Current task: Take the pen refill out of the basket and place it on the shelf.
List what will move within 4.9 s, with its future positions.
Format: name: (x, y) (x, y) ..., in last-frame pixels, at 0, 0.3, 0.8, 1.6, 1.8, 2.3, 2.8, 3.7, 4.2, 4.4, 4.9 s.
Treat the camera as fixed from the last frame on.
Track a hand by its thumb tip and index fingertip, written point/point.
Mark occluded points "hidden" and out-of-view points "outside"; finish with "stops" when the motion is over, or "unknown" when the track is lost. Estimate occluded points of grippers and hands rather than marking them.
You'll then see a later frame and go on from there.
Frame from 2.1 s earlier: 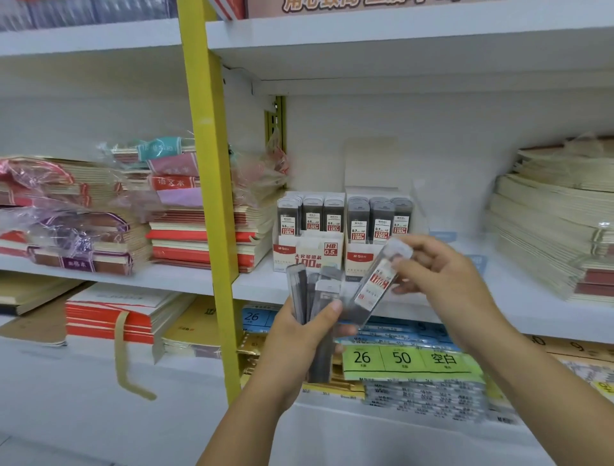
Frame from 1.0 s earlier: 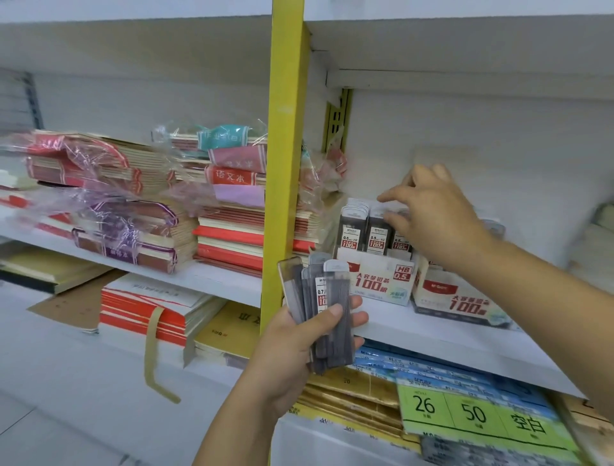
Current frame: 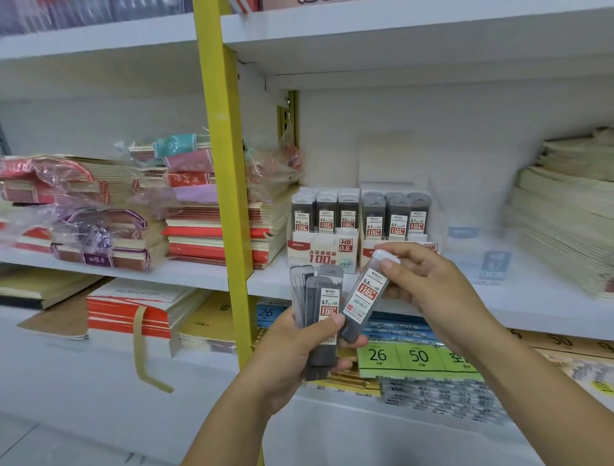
bunch of pencil lead refill cases: (316, 317) (300, 301) (269, 281) (310, 304) (315, 306) (306, 288) (320, 290) (320, 295) hidden hidden hidden
0.5 refill case with white cap: (366, 292) (364, 247) (325, 215) stops
0.7 refill case with grey cap: (327, 309) (310, 292) (275, 272) (342, 288) (371, 262) (397, 213) (397, 214) (397, 214) hidden hidden hidden
0.7 refill case with grey cap: hidden hidden hidden hidden hidden hidden (328, 291) (357, 306) (404, 206) (399, 222) (390, 219)
0.5 refill case with white cap: hidden hidden hidden hidden hidden hidden hidden hidden (331, 286) (331, 286) (349, 311)
left hand: (345, 313)/(347, 298) (324, 293)/(327, 280) (297, 283)/(298, 281) (335, 297)/(347, 286) (335, 293)/(347, 287) (325, 282)/(335, 281) (337, 293)/(347, 279) (369, 320)/(358, 304) (332, 279)/(345, 284) (335, 283)/(347, 293) (360, 312)/(368, 285)
right hand: (379, 260)/(372, 249) (381, 220)/(383, 210) (318, 201)/(317, 188) (343, 275)/(348, 242) (376, 248)/(390, 223) (400, 192)/(400, 181) (374, 230)/(363, 208) (368, 285)/(360, 262) (409, 187)/(409, 171) (402, 206)/(400, 200) (363, 280)/(355, 265)

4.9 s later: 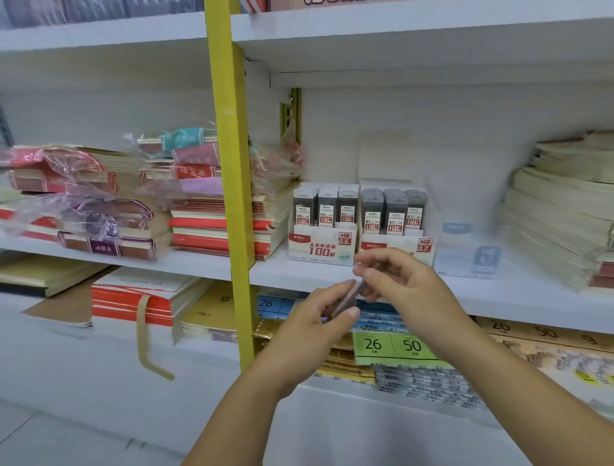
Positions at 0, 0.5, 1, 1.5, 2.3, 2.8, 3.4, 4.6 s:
0.5 refill case with white cap: (347, 299) (351, 301) (351, 182) (347, 213) hidden hidden hidden (347, 209)
bunch of pencil lead refill cases: hidden hidden hidden hidden hidden hidden outside (313, 383)
0.5 refill case with white cap: hidden hidden hidden hidden hidden outside outside (381, 363)
left hand: (358, 300)/(366, 275) (328, 288)/(326, 278) (313, 242)/(303, 205) (305, 252)/(301, 215) outside outside outside (337, 380)/(331, 368)
right hand: (361, 271)/(354, 256) (362, 306)/(349, 265) (356, 171)/(363, 148) (328, 189)/(326, 176) outside outside outside (379, 373)/(370, 349)

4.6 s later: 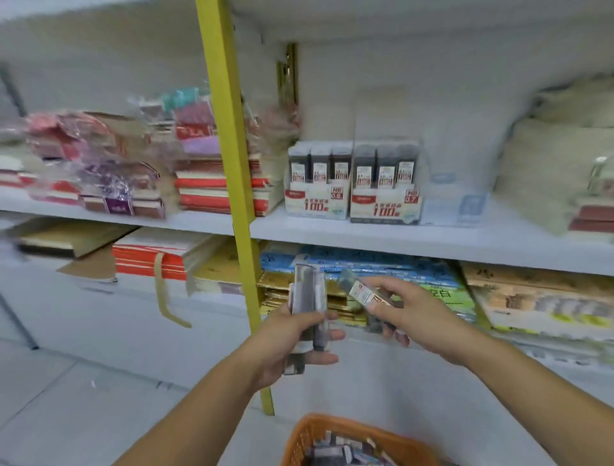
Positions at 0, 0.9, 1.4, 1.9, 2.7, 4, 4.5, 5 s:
bunch of pencil lead refill cases: (307, 315) (309, 243) (281, 219) (293, 226) (297, 249) (330, 230) (325, 242) (331, 239)
0.5 refill case with white cap: (366, 297) (372, 216) (320, 152) (319, 165) stops
0.7 refill case with grey cap: hidden hidden hidden (306, 205) (356, 240) (387, 163) stops
0.7 refill case with grey cap: hidden hidden hidden hidden (321, 228) (355, 211) (378, 216) (427, 139)
left hand: (327, 312)/(323, 304) (332, 230)/(323, 224) (299, 212)/(292, 205) (315, 217)/(314, 209) (320, 243)/(321, 233) (351, 222)/(354, 216) (351, 236)/(353, 232) (351, 238)/(349, 224)
right hand: (364, 304)/(356, 284) (393, 194)/(394, 185) (320, 130)/(318, 118) (306, 192)/(301, 161) (370, 219)/(372, 206) (361, 187)/(353, 167) (395, 196)/(394, 180) (444, 126)/(452, 106)

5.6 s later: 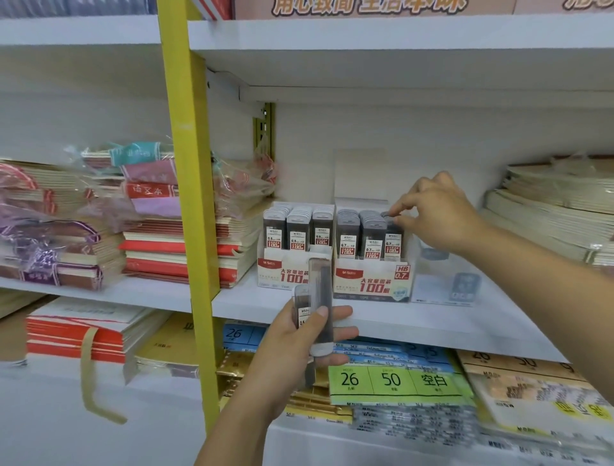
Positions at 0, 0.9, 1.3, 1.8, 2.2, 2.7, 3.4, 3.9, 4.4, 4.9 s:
0.5 refill case with white cap: (320, 300) (370, 334) (363, 305) (318, 232) (320, 232) (320, 232) hidden hidden hidden hidden
0.5 refill case with white cap: (303, 325) (298, 346) (292, 323) (260, 317) (269, 318) (303, 309) (324, 232) stops
left hand: (324, 304)/(327, 292) (339, 324)/(337, 324) (306, 288)/(309, 287) (259, 286)/(262, 286) (266, 303)/(269, 289) (293, 320)/(288, 305) (291, 278)/(287, 239) (279, 326)/(278, 301) outside outside
right hand: (389, 212)/(387, 208) (386, 344)/(386, 327) (356, 304)/(357, 254) (319, 218)/(316, 207) (327, 206)/(321, 196) (305, 283)/(300, 261) (312, 212)/(317, 203) (359, 242)/(343, 238) outside outside

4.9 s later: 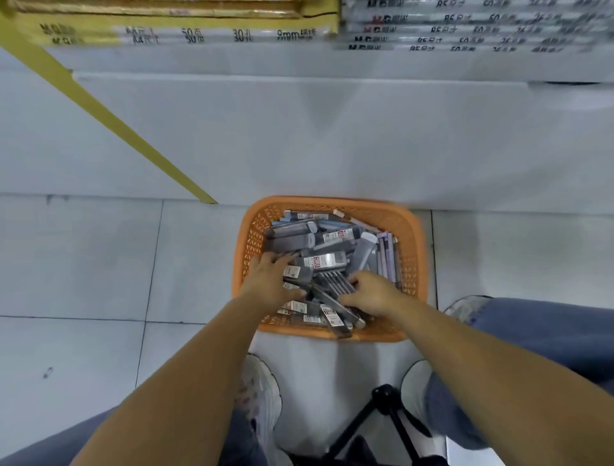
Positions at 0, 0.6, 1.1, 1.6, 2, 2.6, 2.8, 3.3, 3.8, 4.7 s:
bunch of pencil lead refill cases: hidden hidden hidden (349, 280) (352, 256) (307, 155) hidden hidden hidden hidden
left hand: (304, 289)/(291, 252) (303, 288)/(294, 270) (302, 294)/(297, 272) (301, 296)/(302, 277) (286, 269)/(290, 275) (328, 152)/(331, 116) unknown
right hand: (337, 297)/(344, 289) (339, 298)/(345, 272) (340, 298)/(345, 278) (344, 292)/(354, 267) (344, 262)/(348, 247) (325, 130)/(310, 107) unknown

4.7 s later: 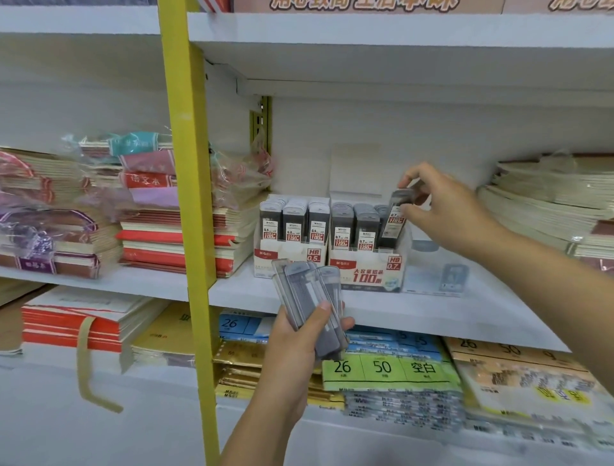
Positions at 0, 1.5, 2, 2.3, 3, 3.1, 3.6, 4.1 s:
bunch of pencil lead refill cases: (311, 306) (316, 309) (306, 291) (305, 291) (317, 311) (314, 315) (305, 304) (311, 286)
0.7 refill case with grey cap: (395, 219) (388, 234) (388, 234) hidden hidden hidden hidden hidden
0.7 refill case with grey cap: hidden (364, 297) (402, 206) (388, 230) (394, 230) (394, 230) (394, 230) hidden
0.7 refill case with grey cap: hidden hidden hidden hidden (353, 303) (354, 306) (354, 289) (396, 220)
0.7 refill case with grey cap: hidden hidden hidden hidden hidden hidden (313, 305) (317, 285)
left hand: (325, 301)/(315, 285) (335, 312)/(329, 293) (319, 285)/(321, 274) (317, 286)/(323, 278) (342, 314)/(350, 301) (339, 317)/(348, 306) (330, 306)/(329, 292) (339, 298)/(336, 297)
right hand: (399, 206)/(398, 190) (374, 276)/(374, 261) (409, 187)/(406, 171) (385, 211)/(387, 206) (358, 275)/(351, 258) (358, 270)/(356, 261) (370, 266)/(365, 247) (402, 199)/(398, 183)

